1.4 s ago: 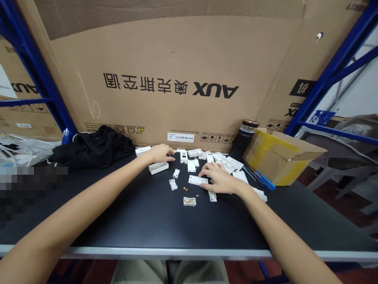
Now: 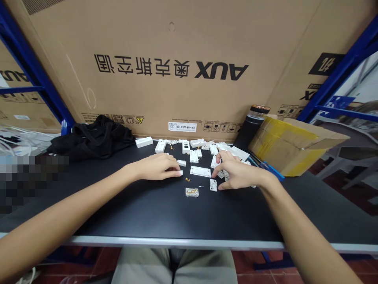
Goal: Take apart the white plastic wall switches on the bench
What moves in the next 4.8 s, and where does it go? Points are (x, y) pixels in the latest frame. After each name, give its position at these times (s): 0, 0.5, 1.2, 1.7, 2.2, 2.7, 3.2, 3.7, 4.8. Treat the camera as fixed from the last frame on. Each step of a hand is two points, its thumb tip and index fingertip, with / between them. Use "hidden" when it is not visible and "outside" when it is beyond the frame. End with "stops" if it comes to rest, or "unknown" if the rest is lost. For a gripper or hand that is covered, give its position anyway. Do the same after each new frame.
small white ribbed cover plate: (178, 173) (178, 169) (187, 158) (175, 158) (174, 158) (181, 156) (185, 158) (182, 160) (182, 158)
left hand: (181, 174)/(178, 175) (182, 159)/(177, 170) (187, 155)/(187, 158) (181, 148)/(175, 158) (178, 147)/(171, 156) (182, 152)/(185, 151) (186, 155)/(187, 153) (186, 160)/(182, 156) (182, 151)/(181, 163)
right hand: (219, 190)/(213, 179) (201, 160)/(199, 150) (204, 155)/(202, 150) (211, 160)/(207, 153) (211, 155)/(205, 146) (210, 154)/(206, 145) (209, 155)/(206, 153) (209, 155)/(211, 158) (208, 155)/(212, 161)

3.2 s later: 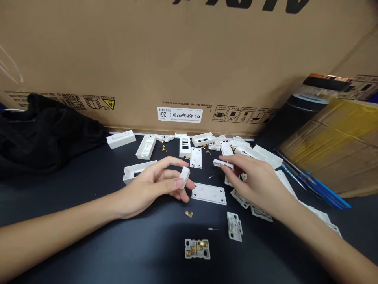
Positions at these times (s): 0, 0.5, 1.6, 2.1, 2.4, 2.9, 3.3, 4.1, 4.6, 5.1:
small white ribbed cover plate: (184, 177) (179, 180) (179, 176) (169, 193) (170, 196) (180, 198) (183, 195) (185, 203) (183, 179) (186, 181)
small white switch rocker: (223, 164) (223, 167) (217, 162) (217, 169) (213, 171) stops
left hand: (185, 179)/(188, 168) (185, 186)/(178, 174) (179, 166)/(177, 189) (172, 173)/(153, 193) (172, 174)/(153, 196) (179, 178)/(158, 199) (181, 181)/(163, 200) (186, 185)/(160, 201) (180, 171)/(174, 190) (188, 181)/(178, 192)
right hand: (225, 167)/(219, 162) (223, 166)/(227, 170) (222, 165)/(227, 173) (223, 162)/(228, 176) (238, 162)/(232, 137) (258, 183)/(253, 199) unknown

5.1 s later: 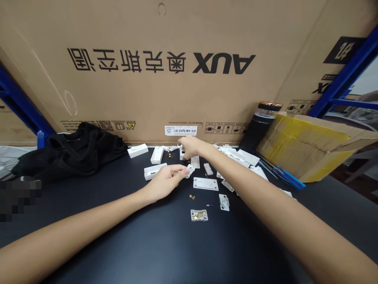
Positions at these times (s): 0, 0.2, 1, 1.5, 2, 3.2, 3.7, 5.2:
small white ribbed cover plate: (188, 171) (189, 170) (179, 164) (175, 171) (176, 186) hidden (187, 181) (187, 185)
white switch housing with windows: (183, 153) (183, 147) (247, 183) (269, 250) (259, 238) (277, 226) stops
left hand: (190, 169)/(184, 180) (190, 169)/(186, 175) (181, 158)/(173, 167) (181, 160)/(171, 171) (183, 189)/(173, 193) (188, 182)/(183, 183) (190, 190)/(189, 177) (184, 191)/(189, 175)
right hand: (187, 159)/(181, 151) (185, 156)/(178, 143) (244, 178)/(231, 176) (287, 278)/(242, 240) (252, 251)/(236, 235) (258, 220)/(239, 198) (266, 236)/(234, 199) (232, 189)/(234, 187)

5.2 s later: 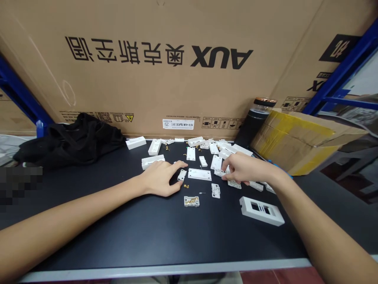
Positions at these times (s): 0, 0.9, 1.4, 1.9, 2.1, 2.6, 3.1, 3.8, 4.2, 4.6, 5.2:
small white ribbed cover plate: (182, 175) (182, 176) (182, 175) (182, 178) (183, 181) (183, 181) (183, 181) (183, 180) (184, 178) (183, 174) (188, 170)
small white ribbed cover plate: (216, 191) (216, 191) (214, 190) (213, 187) stops
left hand: (179, 181)/(185, 167) (168, 183)/(168, 183) (171, 178)/(171, 181) (178, 168)/(166, 177) (175, 169)/(166, 180) (177, 172)/(164, 182) (178, 175)/(162, 186) (181, 186)/(164, 188) (175, 184)/(165, 187) (175, 179)/(164, 187) (183, 177)/(167, 186)
right hand: (223, 179)/(226, 178) (221, 212)/(221, 190) (221, 201)/(208, 181) (220, 193)/(216, 186) (220, 194)/(215, 186) (220, 191)/(216, 184) (221, 168)/(217, 171) (216, 192)/(216, 186) (214, 189)/(213, 184) (215, 190)/(213, 185) (202, 177)/(195, 165)

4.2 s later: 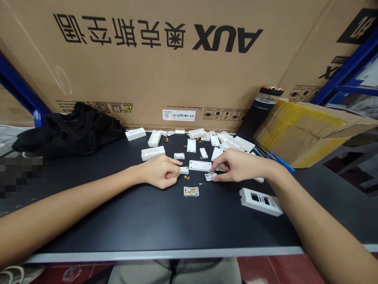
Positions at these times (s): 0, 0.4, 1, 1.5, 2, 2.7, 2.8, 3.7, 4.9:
small white ribbed cover plate: (184, 170) (184, 165) (188, 161) (182, 160) (181, 165) stops
small white ribbed cover plate: (220, 168) (220, 168) (220, 168) (220, 168) (220, 168) (224, 171) (223, 172) (223, 172) (205, 151)
left hand: (175, 175)/(165, 178) (175, 171)/(164, 178) (183, 168)/(167, 177) (180, 167)/(166, 173) (173, 169)/(167, 172) (174, 167)/(167, 172) (174, 167)/(168, 172) (175, 163)/(167, 168) (181, 170)/(180, 159)
right hand: (214, 180)/(213, 176) (215, 182)/(213, 176) (203, 168)/(195, 156) (222, 162)/(219, 161) (223, 163)/(219, 161) (234, 176)/(229, 172) (238, 179)/(233, 174) (245, 180)/(243, 173) (209, 154)/(209, 152)

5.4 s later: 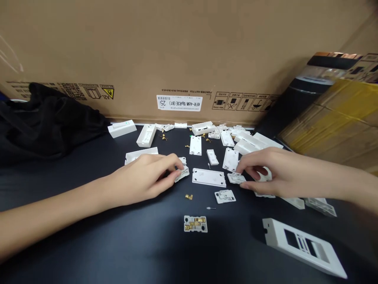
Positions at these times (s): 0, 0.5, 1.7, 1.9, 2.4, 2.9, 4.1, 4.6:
small white ribbed cover plate: (182, 173) (180, 182) (181, 180) (181, 179) (182, 179) (180, 176) stops
left hand: (178, 175)/(181, 172) (170, 177)/(177, 178) (174, 188)/(178, 180) (175, 186)/(178, 177) (174, 183)/(178, 177) stops
right hand: (242, 186)/(246, 184) (220, 182)/(227, 185) (226, 194)/(220, 188) (230, 201)/(224, 192) (261, 168)/(255, 163) (244, 164)/(240, 167) unknown

